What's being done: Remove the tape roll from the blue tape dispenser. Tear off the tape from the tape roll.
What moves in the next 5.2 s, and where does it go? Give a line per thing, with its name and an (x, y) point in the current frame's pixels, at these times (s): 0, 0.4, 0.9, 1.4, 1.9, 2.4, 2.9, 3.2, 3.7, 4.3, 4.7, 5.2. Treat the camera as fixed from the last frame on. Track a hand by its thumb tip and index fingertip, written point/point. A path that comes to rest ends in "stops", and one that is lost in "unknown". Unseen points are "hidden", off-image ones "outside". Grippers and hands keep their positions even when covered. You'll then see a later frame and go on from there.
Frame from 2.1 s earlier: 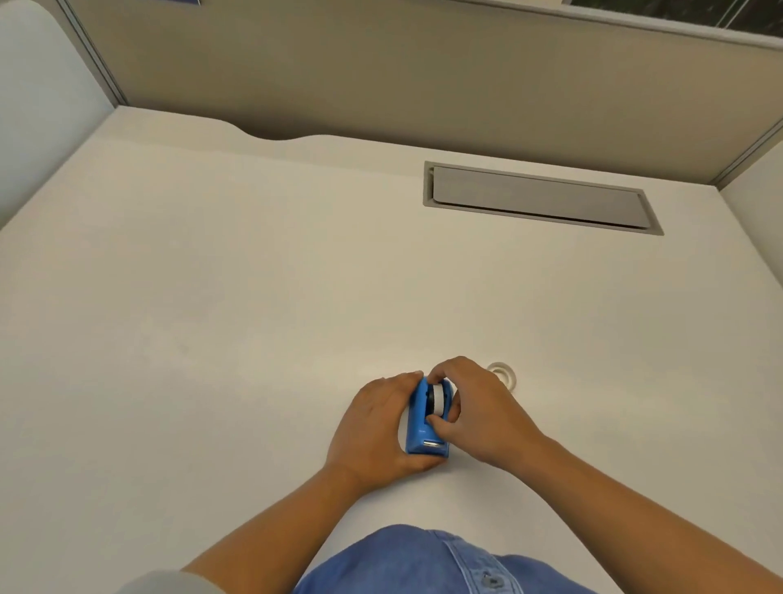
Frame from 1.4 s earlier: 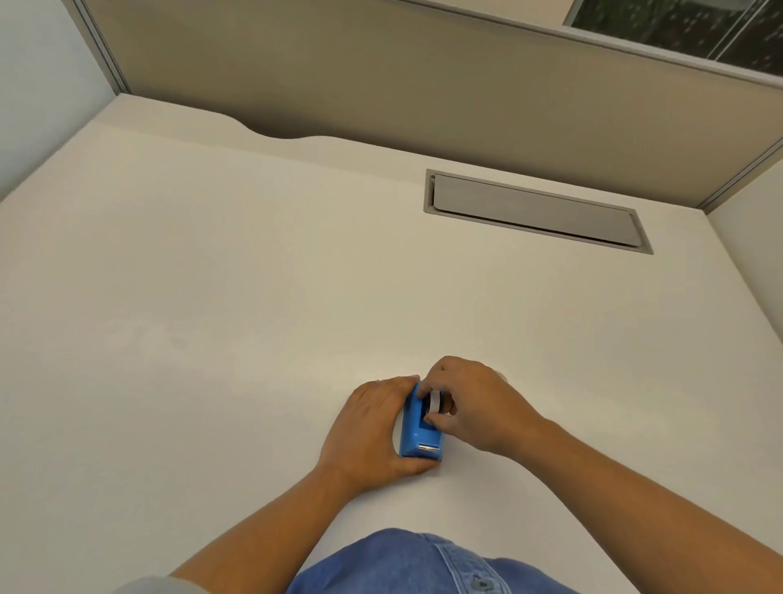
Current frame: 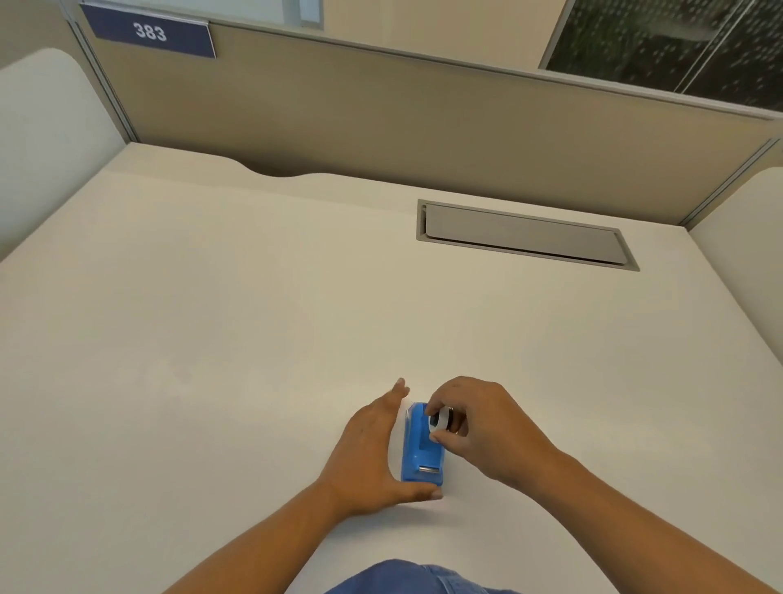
small white tape roll: (442, 419) (451, 441) (457, 470) (457, 465) (464, 461) (463, 456) (473, 455) (451, 452) (454, 454) (442, 454) (425, 475) (446, 460)
black dispenser spindle: (438, 420) (445, 440) (473, 477) (472, 465) (462, 459) (459, 454) (453, 451) (464, 453) (469, 450) (471, 447) (475, 448) (456, 405)
left hand: (443, 485)/(407, 380) (454, 453)/(430, 411) (461, 476)/(458, 449) (466, 479)/(444, 441) (440, 461)/(451, 447) (437, 445)/(449, 450) (435, 442)/(451, 441) (438, 446)/(451, 441) (442, 452)/(446, 430) (463, 463)/(449, 433) (471, 445)/(477, 435) (458, 398)/(466, 409)
right hand: (431, 430)/(424, 416) (435, 463)/(434, 412) (446, 496)/(455, 433) (468, 477)/(461, 448) (467, 476)/(471, 442) (463, 490)/(468, 422) (458, 485)/(465, 423) (455, 481)/(461, 431) (462, 472)/(464, 439) (467, 465)/(471, 431) (465, 462)/(476, 413) (449, 481)/(445, 447)

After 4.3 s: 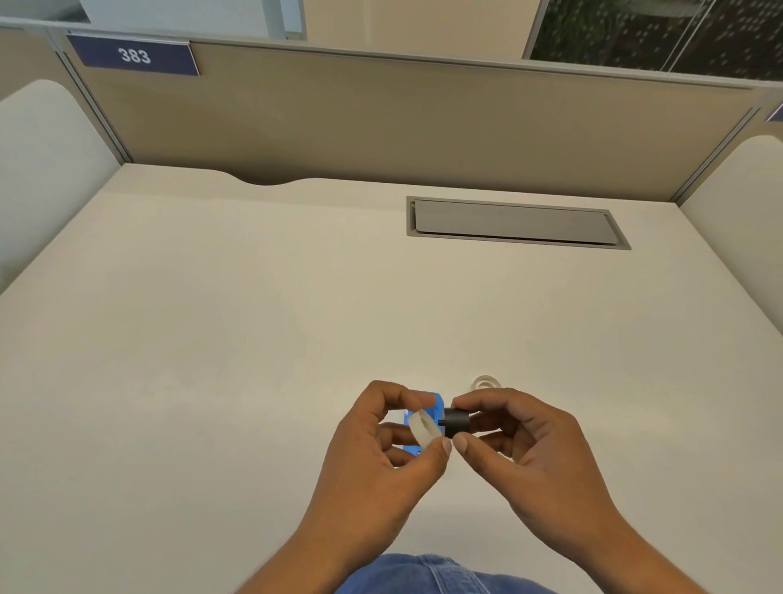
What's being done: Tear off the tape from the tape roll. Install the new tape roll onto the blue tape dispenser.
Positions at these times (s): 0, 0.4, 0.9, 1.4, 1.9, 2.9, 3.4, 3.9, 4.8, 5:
small white tape roll: (425, 429) (407, 448) (428, 434) (469, 402) (471, 407) (459, 359) stops
black dispenser spindle: (456, 423) (458, 422) (440, 385) (423, 369) (419, 372) (418, 365) (421, 370) (427, 379) (433, 411) (434, 415)
clear tape roll: (485, 386) (485, 386) (485, 386) (485, 386) (485, 386) (485, 386) (485, 386) (487, 389) (456, 409) (451, 413)
left hand: (449, 438)/(433, 410) (453, 418)/(461, 410) (440, 376)/(452, 388) (422, 359)/(428, 370) (418, 362)/(424, 375) (424, 362)/(421, 366) (428, 374)/(423, 367) (437, 394)/(427, 368) (433, 432)/(433, 394) (434, 437)/(434, 396)
right hand: (454, 441)/(454, 407) (449, 436)/(457, 389) (435, 455)/(430, 424) (463, 431)/(468, 416) (464, 428)/(470, 405) (459, 373)/(460, 351) (495, 376)/(491, 359) (478, 405)/(479, 376) (451, 444)/(451, 385) (444, 447)/(449, 385)

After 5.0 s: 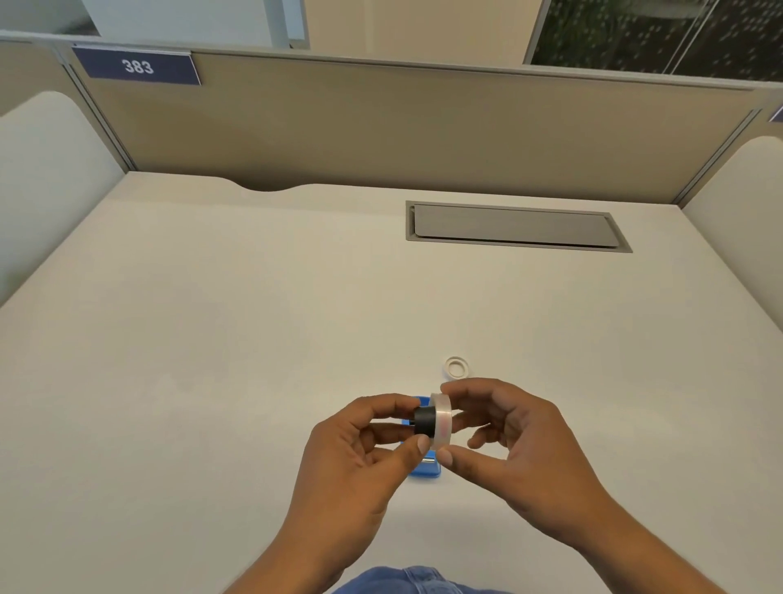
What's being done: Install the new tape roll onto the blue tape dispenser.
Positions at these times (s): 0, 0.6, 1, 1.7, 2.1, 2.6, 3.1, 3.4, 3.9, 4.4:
clear tape roll: (442, 420) (445, 422) (442, 420) (440, 423) (437, 416) (430, 413) (429, 412) (427, 413) stops
left hand: (427, 444)/(425, 403) (431, 444)/(428, 402) (436, 439)/(436, 400) (421, 428)/(430, 418) (420, 413)/(427, 408) (413, 411)/(417, 404) (426, 459)/(399, 383) (431, 476)/(411, 392) (429, 463)/(407, 391) (430, 465)/(407, 391)
right hand: (435, 454)/(441, 392) (461, 424)/(442, 423) (453, 422)/(446, 412) (442, 425)/(442, 419) (440, 417)/(438, 414) (436, 415)/(432, 409) (442, 435)/(440, 395) (425, 427)/(423, 387) (421, 428)/(421, 392) (422, 436)/(426, 385)

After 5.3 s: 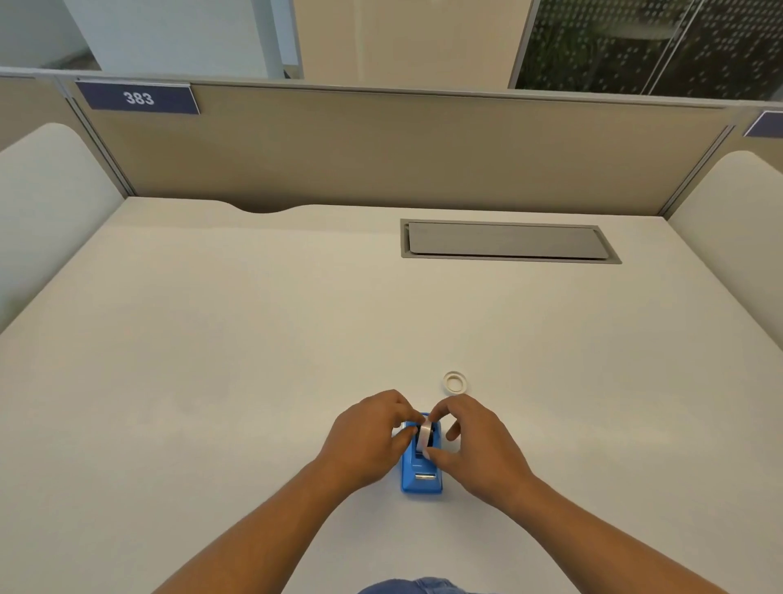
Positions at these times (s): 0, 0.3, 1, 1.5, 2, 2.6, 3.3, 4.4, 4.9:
left hand: (417, 422)/(426, 412) (400, 420)/(427, 415) (406, 423)/(422, 415) (420, 426)/(425, 419) (424, 422)/(426, 415) (427, 416)/(427, 407) (422, 415)/(429, 409) (423, 405)/(426, 407) (429, 415)/(428, 416)
right hand: (420, 450)/(427, 418) (421, 451)/(428, 420) (423, 437)/(421, 413) (423, 435)/(428, 409) (424, 436)/(432, 412) (423, 447)/(431, 414) (421, 450)/(425, 416) (425, 437)/(428, 414) (429, 426)/(429, 419)

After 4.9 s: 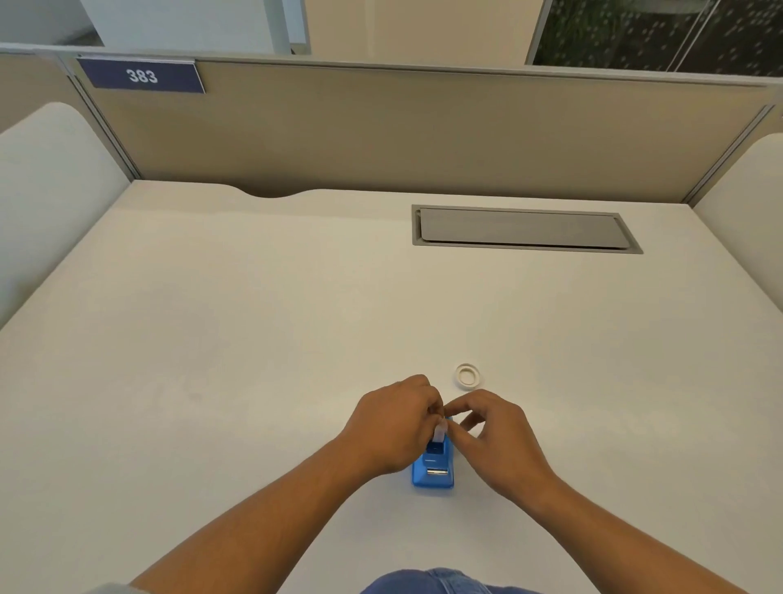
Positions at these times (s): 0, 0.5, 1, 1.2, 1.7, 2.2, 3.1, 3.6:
left hand: (442, 410)/(440, 411) (437, 406)/(437, 408) (440, 500)/(437, 390) (442, 483)/(434, 383) (440, 480)/(422, 385) stops
right hand: (441, 421)/(441, 414) (440, 421)/(442, 421) (444, 421)/(442, 427) (444, 424)/(441, 430) (443, 434)/(440, 436) (433, 477)/(426, 470) (438, 494)/(445, 488) (454, 502)/(461, 504)

